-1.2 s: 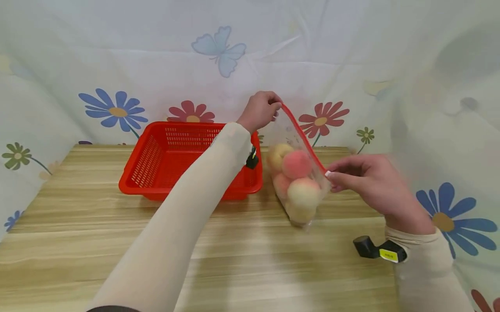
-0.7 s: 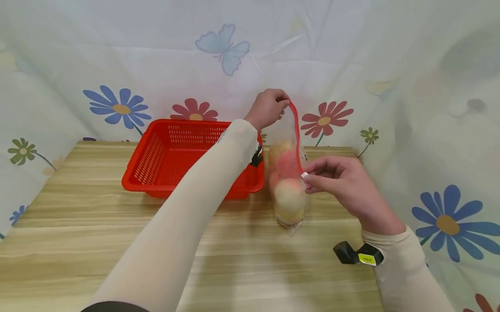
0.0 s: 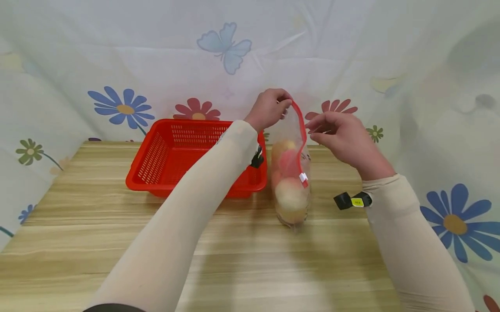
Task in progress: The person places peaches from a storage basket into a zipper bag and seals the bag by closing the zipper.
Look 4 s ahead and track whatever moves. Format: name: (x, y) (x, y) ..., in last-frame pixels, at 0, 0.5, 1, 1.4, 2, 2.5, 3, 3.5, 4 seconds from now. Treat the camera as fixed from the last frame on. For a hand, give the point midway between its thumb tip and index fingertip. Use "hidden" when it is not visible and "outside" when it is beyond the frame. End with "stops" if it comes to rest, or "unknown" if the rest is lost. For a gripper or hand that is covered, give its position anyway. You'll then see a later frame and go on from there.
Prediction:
clear cartoon-print zipper bag of peaches: (291, 175) (290, 174) (289, 174) (292, 175) (297, 176) (307, 174) (315, 183) (318, 190) (315, 180)
left hand: (287, 104) (288, 105) (285, 109) (284, 145) (283, 168) (275, 148) (278, 153) (284, 141) (279, 132)
right hand: (303, 133) (298, 114) (292, 115) (297, 115) (310, 115) (343, 128) (370, 152) (361, 149) (343, 135)

